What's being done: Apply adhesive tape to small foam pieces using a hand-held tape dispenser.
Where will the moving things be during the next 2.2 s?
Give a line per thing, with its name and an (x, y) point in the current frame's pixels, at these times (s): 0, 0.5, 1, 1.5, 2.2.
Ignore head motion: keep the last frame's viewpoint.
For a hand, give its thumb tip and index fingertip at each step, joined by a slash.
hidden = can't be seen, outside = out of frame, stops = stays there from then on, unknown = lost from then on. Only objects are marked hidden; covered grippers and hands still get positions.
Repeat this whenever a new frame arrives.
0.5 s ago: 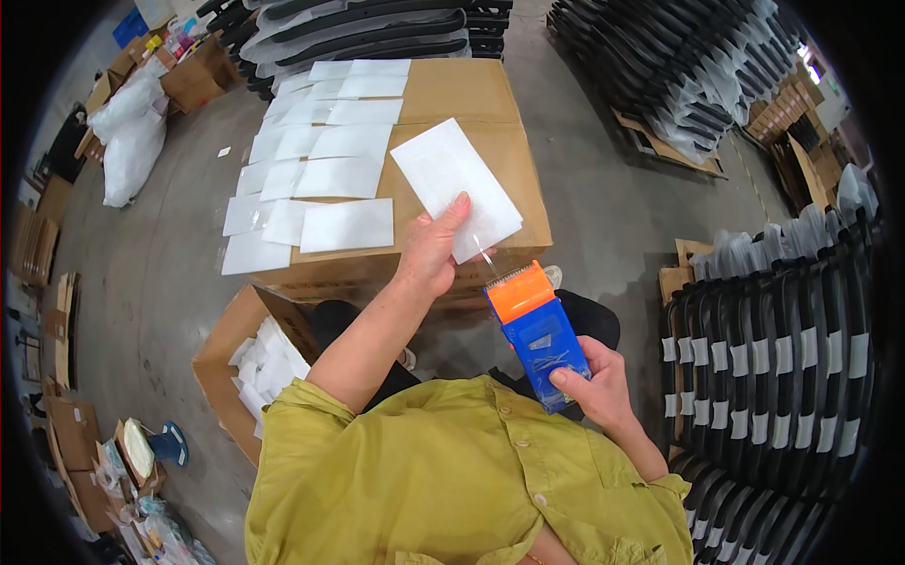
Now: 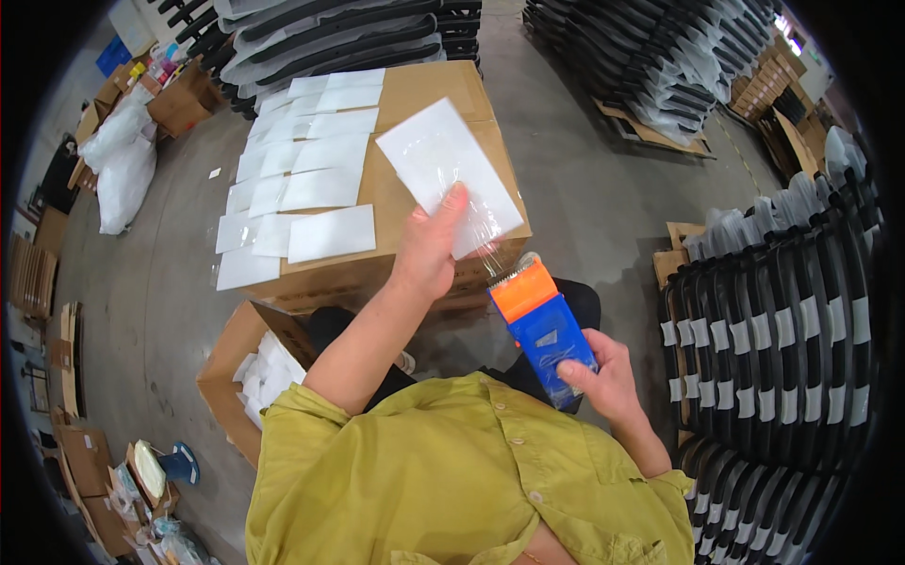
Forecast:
white foam sheet: (448, 177) (490, 168) (506, 74) (406, 58) (403, 66)
blue and orange tape dispenser: (544, 333) (548, 343) (594, 339) (605, 346) (611, 305)
left hand: (463, 186)/(474, 184) (500, 192)/(503, 198) (462, 96)/(471, 58) (394, 68)/(395, 51) (413, 49)/(406, 39)
right hand: (556, 365)/(559, 351) (561, 371)/(565, 360) (618, 333)/(603, 335) (626, 343)/(614, 349) (629, 312)/(623, 323)

